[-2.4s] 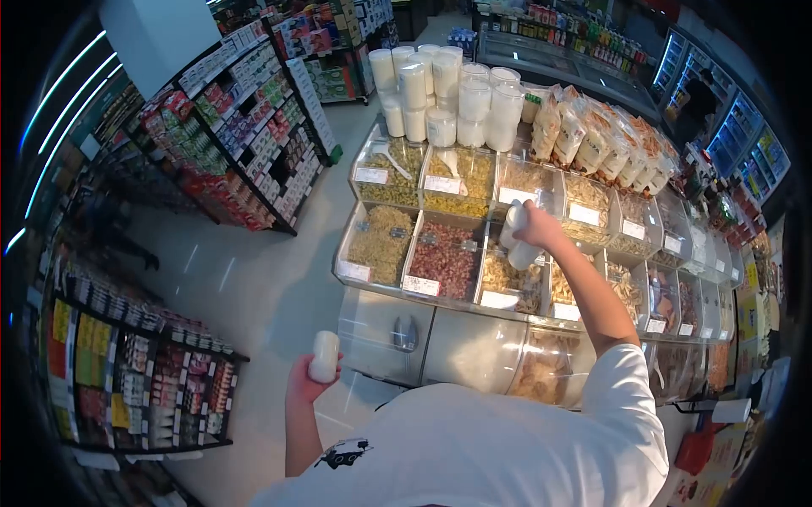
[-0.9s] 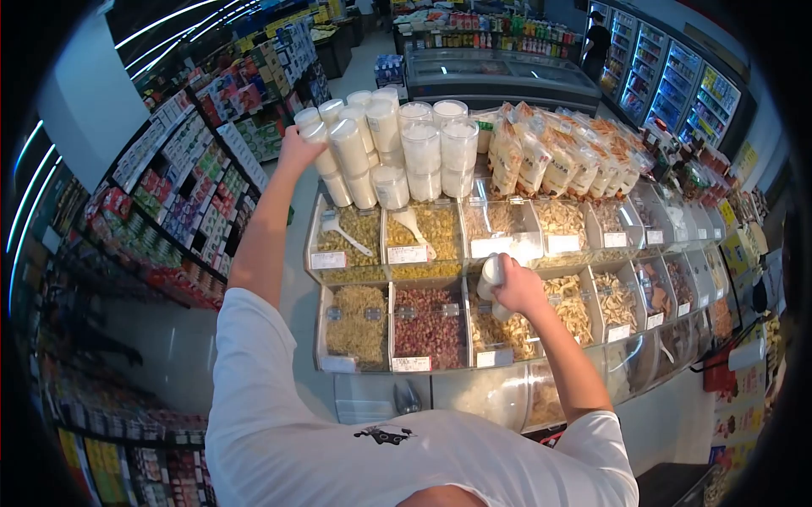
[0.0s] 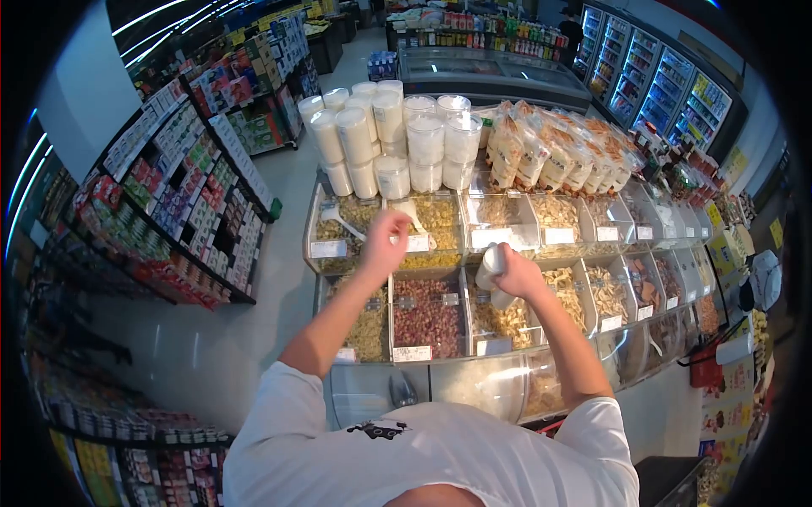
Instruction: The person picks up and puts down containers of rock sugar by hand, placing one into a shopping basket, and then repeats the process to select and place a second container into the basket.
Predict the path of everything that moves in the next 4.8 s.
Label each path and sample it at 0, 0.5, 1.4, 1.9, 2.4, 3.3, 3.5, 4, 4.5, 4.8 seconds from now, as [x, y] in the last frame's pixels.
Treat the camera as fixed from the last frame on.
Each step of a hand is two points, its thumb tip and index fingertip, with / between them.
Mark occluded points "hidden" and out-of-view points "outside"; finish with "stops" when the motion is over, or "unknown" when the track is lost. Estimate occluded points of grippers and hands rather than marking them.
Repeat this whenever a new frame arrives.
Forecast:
slim white sugar jar: [491, 265] [431, 301] [307, 178] [314, 174] stops
slim white sugar jar: [502, 297] [454, 330] hidden hidden hidden [461, 309] [425, 332] [384, 338] [273, 151] [298, 141]
left hand: [405, 229]/[408, 220] [446, 321]/[432, 287] [319, 179]/[298, 166] [322, 189]/[302, 171] [324, 189]/[307, 177] [377, 330]/[379, 322] [409, 348]/[416, 341] [374, 323]/[391, 324] [279, 144]/[262, 135] [305, 133]/[287, 123]
right hand: [494, 278]/[503, 246] [441, 319]/[437, 280] [430, 286]/[436, 284] [429, 286]/[436, 284] [429, 286]/[436, 284] [455, 301]/[468, 297] [426, 325]/[433, 317] [404, 368]/[409, 345] [421, 372]/[422, 360] [429, 366]/[429, 354]

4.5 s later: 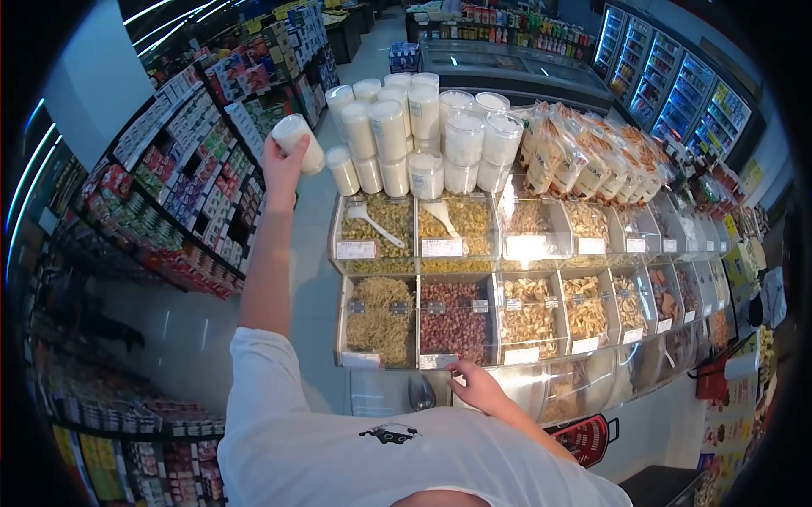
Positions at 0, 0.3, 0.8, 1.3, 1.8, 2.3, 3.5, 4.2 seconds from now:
slim white sugar jar: [299, 143] [325, 133] [330, 204] [399, 322] [400, 321] [406, 314] [404, 307] [447, 337]
wide clear rock sugar jar: [426, 175] [426, 175] [426, 175] [421, 171] [424, 181] [427, 189] [505, 98] [504, 100]
left hand: [307, 137]/[287, 125] [334, 125]/[313, 114] [315, 189]/[324, 183] [394, 309]/[404, 304] [391, 307]/[401, 304] [398, 300]/[400, 293] [397, 293]/[399, 290] [447, 320]/[444, 312]
right hand: [449, 382]/[450, 369] [457, 375]/[458, 363] [454, 367]/[450, 356] [420, 193]/[426, 160] [425, 188]/[428, 173] [424, 201]/[435, 172] [506, 105]/[532, 74] [487, 382]/[492, 350]

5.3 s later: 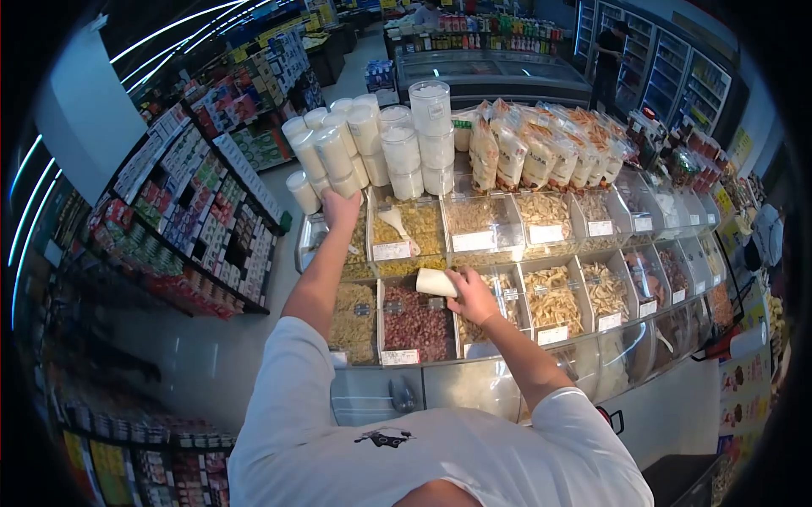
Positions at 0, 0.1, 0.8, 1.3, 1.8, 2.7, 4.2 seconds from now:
stack of two white sugar jars: [336, 164] [336, 163] [358, 160] [362, 159] stops
stack of two white sugar jars: [312, 162] [312, 162] [312, 162] [312, 162] [312, 162] [320, 165] [336, 167]
left hand: [358, 193]/[330, 189] [361, 190]/[333, 189] [374, 187]/[356, 185] [379, 186]/[362, 185] [372, 195]/[349, 184] [342, 192]/[323, 195] [320, 205]/[301, 194]

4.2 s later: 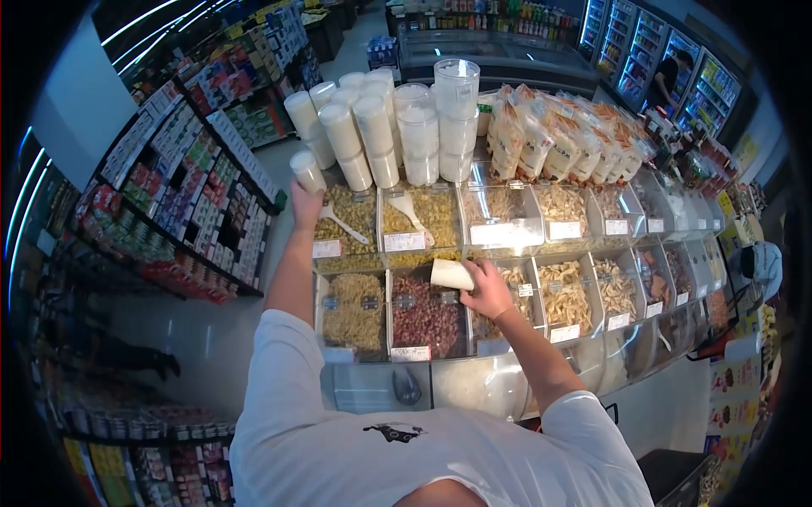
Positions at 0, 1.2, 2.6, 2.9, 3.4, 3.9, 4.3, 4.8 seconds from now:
slim white sugar jar: [308, 172] [330, 174] stops
slim white sugar jar: [454, 275] [454, 277] [451, 419] [450, 421] [433, 415] [281, 199] [301, 135] [310, 136]
left hand: [325, 188]/[303, 176] [409, 348]/[412, 340] [438, 425]/[428, 390] [447, 436]/[435, 384] [426, 421]/[424, 378] [290, 210]/[280, 190] [308, 144]/[300, 133] [313, 146]/[307, 127]
right hand: [465, 291]/[466, 262] [463, 291]/[471, 263] [462, 424]/[475, 355] [455, 418]/[468, 363] [439, 413]/[444, 369] [446, 405]/[441, 387] [460, 380]/[460, 361] [457, 365]/[455, 348]

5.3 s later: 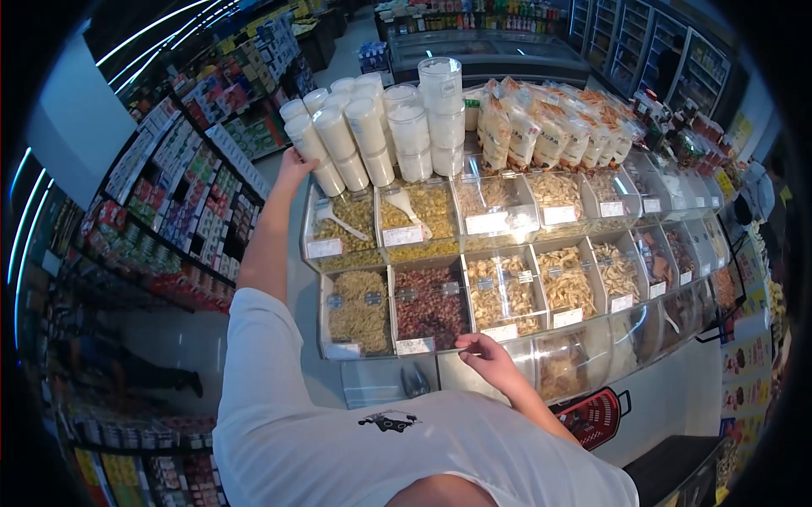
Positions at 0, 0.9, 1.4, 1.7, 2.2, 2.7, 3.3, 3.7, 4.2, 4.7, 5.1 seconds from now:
left hand: [319, 161]/[303, 144] [433, 379]/[440, 374] outside outside outside outside outside [454, 480]/[451, 476] [455, 469]/[452, 468] stops
right hand: [461, 356]/[460, 339] [430, 393]/[420, 378] unknown

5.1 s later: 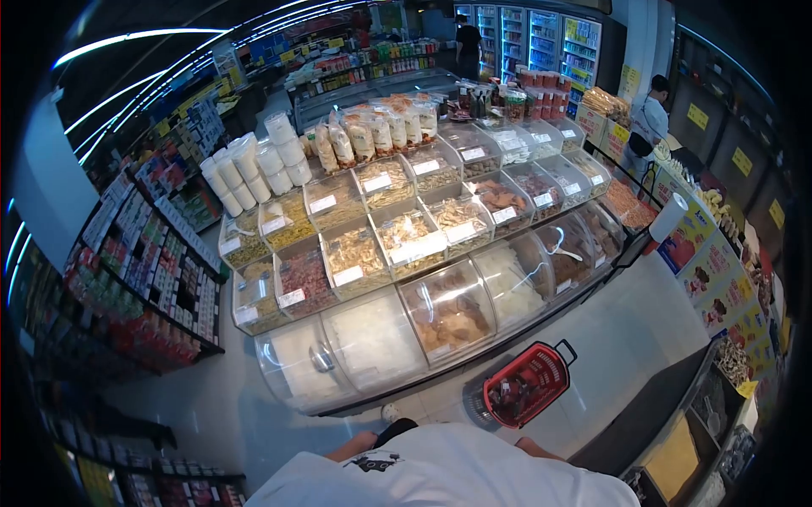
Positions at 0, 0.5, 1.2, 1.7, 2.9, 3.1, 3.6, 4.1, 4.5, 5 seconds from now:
red plastic food packet: hidden hidden hidden hidden [514, 381] [514, 381] [514, 381] [513, 385] [510, 402] [502, 394]
left hand: [377, 441]/[378, 439] [399, 412]/[399, 413] [456, 373]/[447, 381] [484, 386]/[476, 396] [491, 441]/[472, 426] [488, 440]/[471, 427] [484, 437]/[469, 427] [482, 428]/[469, 418] stops
right hand: [514, 449]/[514, 452] [500, 434]/[499, 438] [542, 403]/[541, 405] [568, 408]/[569, 408] [524, 437]/[526, 435] [516, 416]/[520, 413] [517, 389]/[521, 389] [504, 380]/[516, 400] [501, 397]/[510, 412] [501, 398]/[504, 394]

